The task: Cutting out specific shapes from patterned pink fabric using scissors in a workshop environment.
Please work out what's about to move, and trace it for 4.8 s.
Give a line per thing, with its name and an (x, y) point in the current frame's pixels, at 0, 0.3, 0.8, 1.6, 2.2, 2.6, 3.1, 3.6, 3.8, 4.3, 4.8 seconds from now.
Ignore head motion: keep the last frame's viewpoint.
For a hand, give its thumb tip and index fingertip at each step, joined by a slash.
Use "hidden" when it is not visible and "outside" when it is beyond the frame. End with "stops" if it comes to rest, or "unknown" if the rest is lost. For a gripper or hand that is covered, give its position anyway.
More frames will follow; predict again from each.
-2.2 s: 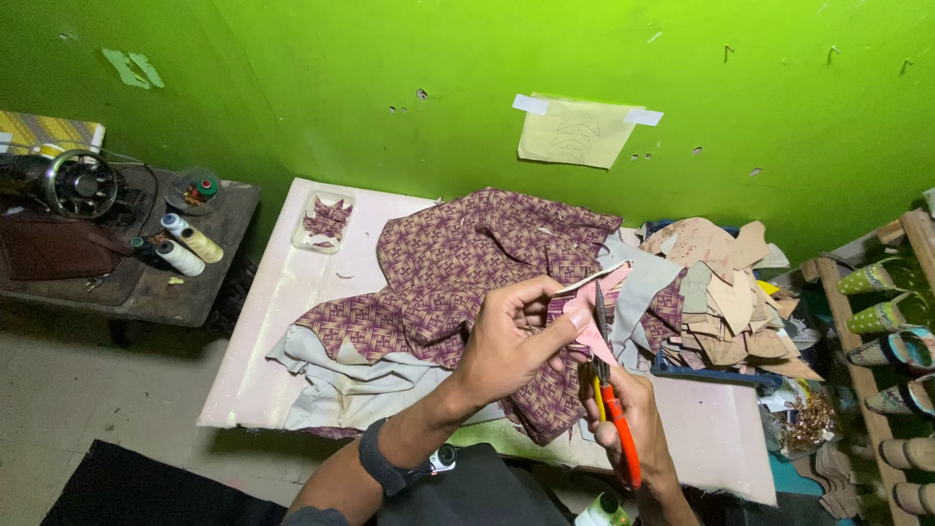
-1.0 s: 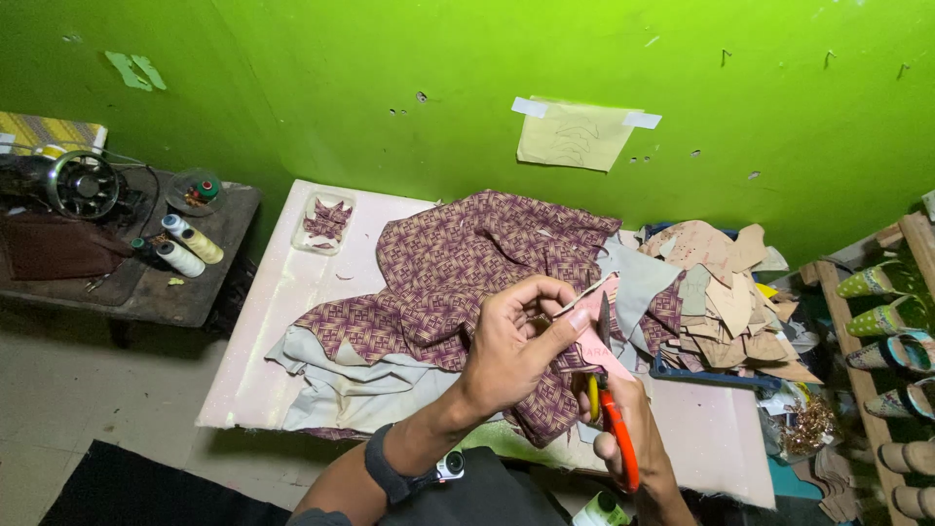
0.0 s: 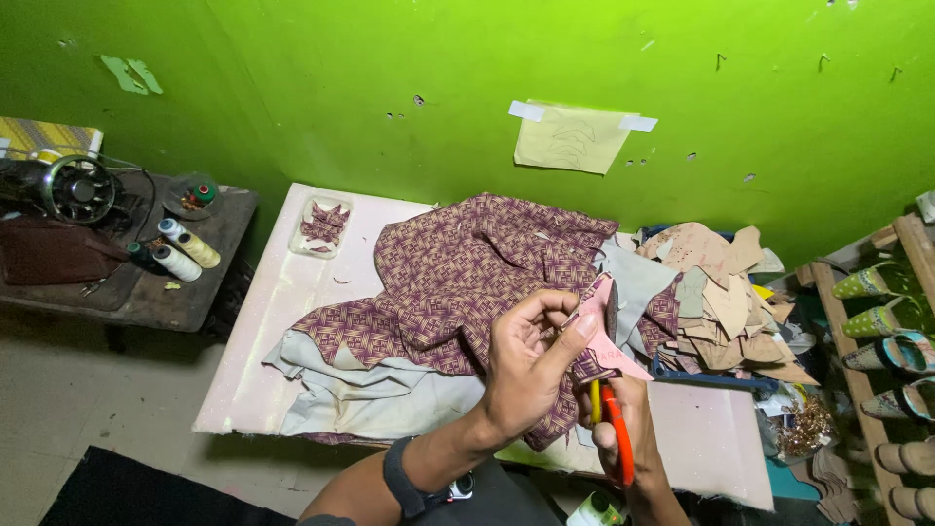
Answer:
scissors with orange and yellow handles: (606, 386) (603, 385) (602, 385) (603, 384) (673, 334) (638, 334) (694, 333) (686, 333) (671, 331) (584, 373) (587, 370)
pink template with patterned fabric piece: (598, 333) (595, 333) (594, 332) (597, 334) (567, 354) (543, 368) (580, 304) (575, 294) (556, 285) (541, 269) (543, 274)
left hand: (589, 320)/(592, 309) (587, 320)/(583, 296) (584, 311)/(584, 306) (589, 313)/(592, 305) (565, 336)/(570, 326) (564, 358)/(564, 350) (508, 273)/(555, 287) (596, 323)/(597, 315) (580, 308)/(579, 296) (562, 286)/(563, 275) (565, 291)/(566, 283)
right hand: (607, 433)/(579, 388) (596, 426)/(580, 389) (597, 436)/(586, 401) (591, 434)/(584, 405) (632, 352)/(630, 353) (586, 364)/(611, 357) (618, 339)/(641, 343) (614, 329)/(634, 335) (613, 336)/(631, 339) (591, 419)/(562, 394) (594, 412)/(562, 388)

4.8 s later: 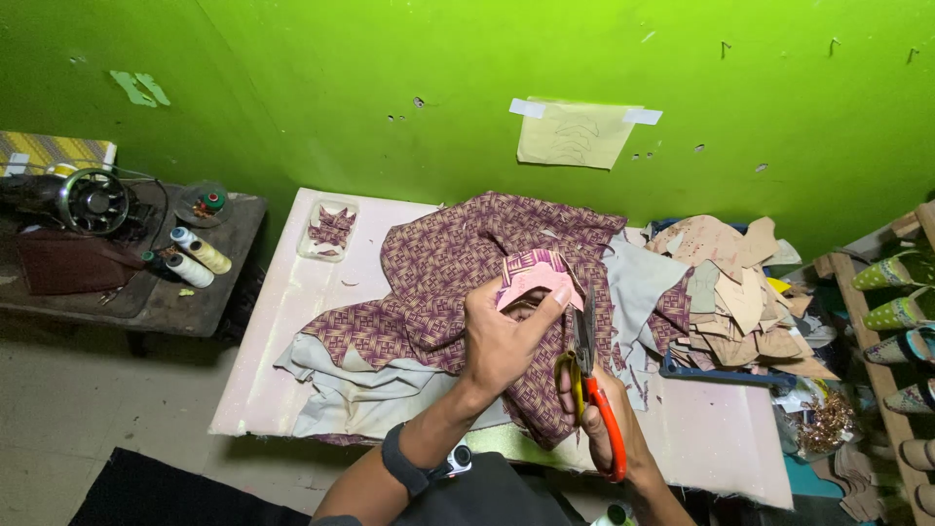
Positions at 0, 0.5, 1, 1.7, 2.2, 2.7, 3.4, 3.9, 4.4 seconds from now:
scissors with orange and yellow handles: (587, 371) (590, 371) (594, 372) (600, 380) stops
pink template with patterned fabric piece: (539, 276) (539, 275) (541, 274) (547, 279) (555, 283) (560, 288) stops
left hand: (561, 293)/(563, 285) (562, 294)/(561, 285) (563, 292)/(564, 285) (570, 305)/(560, 280) (578, 314)/(570, 287) (586, 317)/(578, 292) (580, 323)/(573, 295) stops
right hand: (594, 414)/(564, 388) (605, 419)/(565, 397) (604, 419)/(587, 405) (603, 428)/(599, 410) (609, 430)/(594, 405) (614, 420)/(588, 398) (614, 430)/(589, 402) (614, 432)/(595, 410) (617, 429)/(596, 412)

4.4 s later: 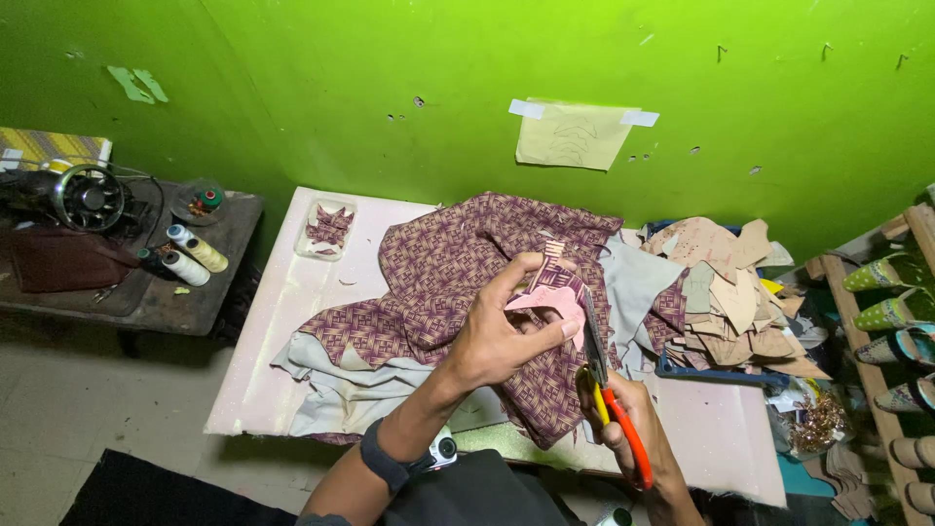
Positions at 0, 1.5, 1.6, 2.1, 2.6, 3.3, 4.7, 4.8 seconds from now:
pink template with patterned fabric piece: (555, 292) (556, 294) (555, 295) (565, 304) (572, 307) (578, 311) (571, 314) (571, 315)
left hand: (575, 326)/(565, 274) (566, 333)/(566, 311) (562, 321)/(561, 308) (571, 324)/(571, 322) (581, 328)/(583, 321) (585, 326)/(591, 318) (576, 332)/(568, 331) (574, 334)/(570, 331)
right hand: (615, 428)/(594, 412) (579, 418)/(599, 412) (582, 425)/(598, 411) (623, 437)/(590, 409) (616, 436)/(582, 394) (612, 427)/(592, 404) (617, 442)/(609, 419) (619, 444)/(608, 420)

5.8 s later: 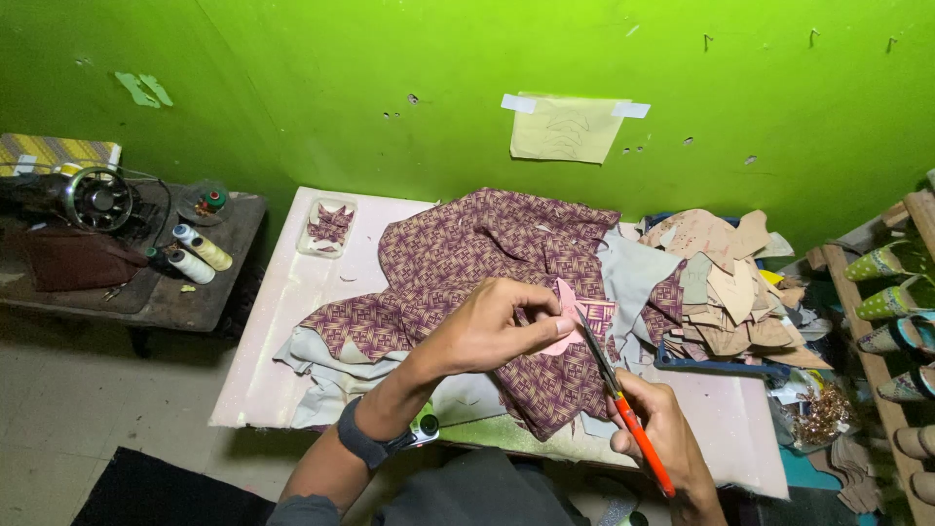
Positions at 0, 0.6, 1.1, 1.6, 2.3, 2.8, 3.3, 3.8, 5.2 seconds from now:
scissors with orange and yellow handles: (615, 392) (612, 387) (612, 386) (612, 382) (611, 381) (613, 388) (613, 391) (613, 387) (638, 339)
pink template with patterned fabric piece: (570, 317) (571, 316) (574, 318) (581, 321) (581, 322) (577, 329) (578, 338) (588, 337) (564, 327)
left hand: (566, 327)/(564, 332) (569, 317)/(565, 320) (572, 322)/(569, 327) (579, 327)/(583, 326) (577, 322)/(581, 328) (577, 330)/(575, 337) (578, 339)/(566, 345) (585, 340)/(587, 343) (565, 321)/(566, 309)
right hand: (616, 443)/(615, 414) (610, 438)/(605, 403) (608, 447)/(609, 404) (600, 425)/(589, 384) (614, 426)/(599, 401) (626, 436)/(599, 402) (616, 442)/(605, 409) (619, 433)/(596, 403) (594, 362)/(612, 363)

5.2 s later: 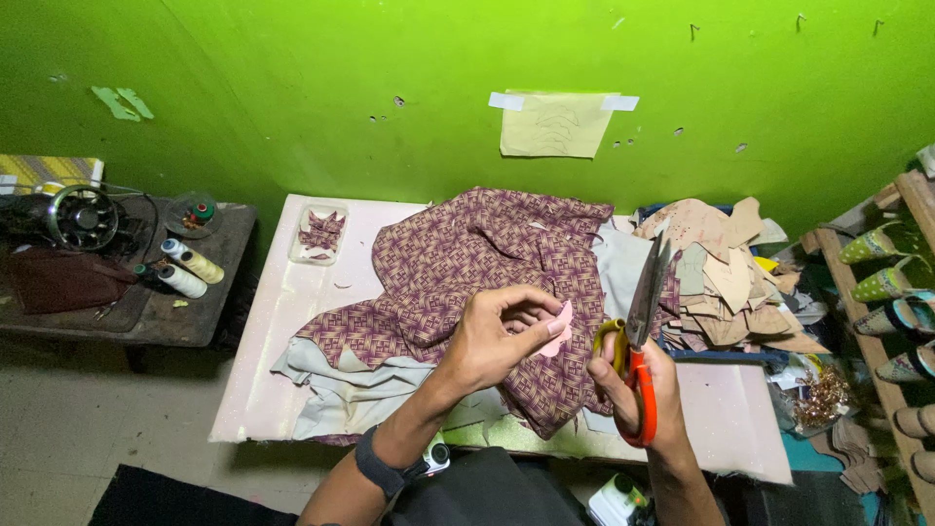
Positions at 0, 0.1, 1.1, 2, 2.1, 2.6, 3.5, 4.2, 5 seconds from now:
scissors with orange and yellow handles: (634, 339) (612, 354) (597, 373) (627, 353) (648, 348) (682, 339) (676, 334) (598, 382) (589, 380)
pink template with patterned fabric piece: (560, 330) (556, 316) (577, 325) (576, 372) (562, 354) (581, 309) (577, 307) (557, 290) (552, 286)
left hand: (560, 325)/(561, 312) (554, 314)/(557, 298) (572, 321)/(570, 311) (575, 376)/(580, 315) (575, 352)/(576, 306) (580, 325)/(577, 308) (584, 333)/(576, 310) (557, 312)/(550, 274) (550, 310)/(540, 274)
right hand: (591, 364)/(609, 364) (599, 379)/(595, 374) (601, 409)/(580, 401) (580, 376)/(597, 365) (589, 368)/(613, 366) (615, 345)/(636, 346) (606, 346)/(624, 345) (598, 428)/(586, 405) (591, 422)/(586, 407)

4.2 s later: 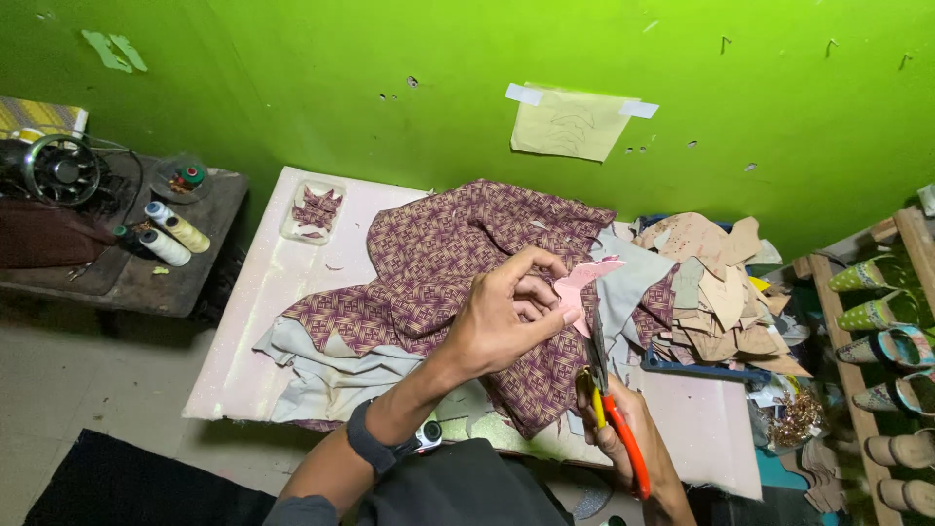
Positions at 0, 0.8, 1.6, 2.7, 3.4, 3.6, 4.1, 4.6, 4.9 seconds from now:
scissors with orange and yellow handles: (600, 386) (592, 383) (592, 381) (588, 372) (578, 337) (540, 343) (623, 395) (638, 387) (629, 391)
pink template with patterned fabric piece: (573, 291) (567, 285) (566, 281) (568, 291) (516, 319) (478, 337) (521, 362) (621, 353) (617, 358)
left hand: (571, 313)/(566, 273) (563, 310)/(555, 272) (563, 306)/(557, 269) (563, 320)/(552, 285) (520, 339)/(521, 319) (479, 341)/(484, 338) (519, 360)/(519, 363) (614, 356)/(607, 352) (613, 364)/(604, 353)
right hand: (601, 432)/(584, 406) (595, 426)/(584, 409) (592, 427)/(579, 408) (577, 424)/(581, 404) (537, 348)/(561, 349) (516, 362)/(542, 364) (628, 433)/(634, 401) (643, 417)/(652, 392) (641, 420)/(643, 391)

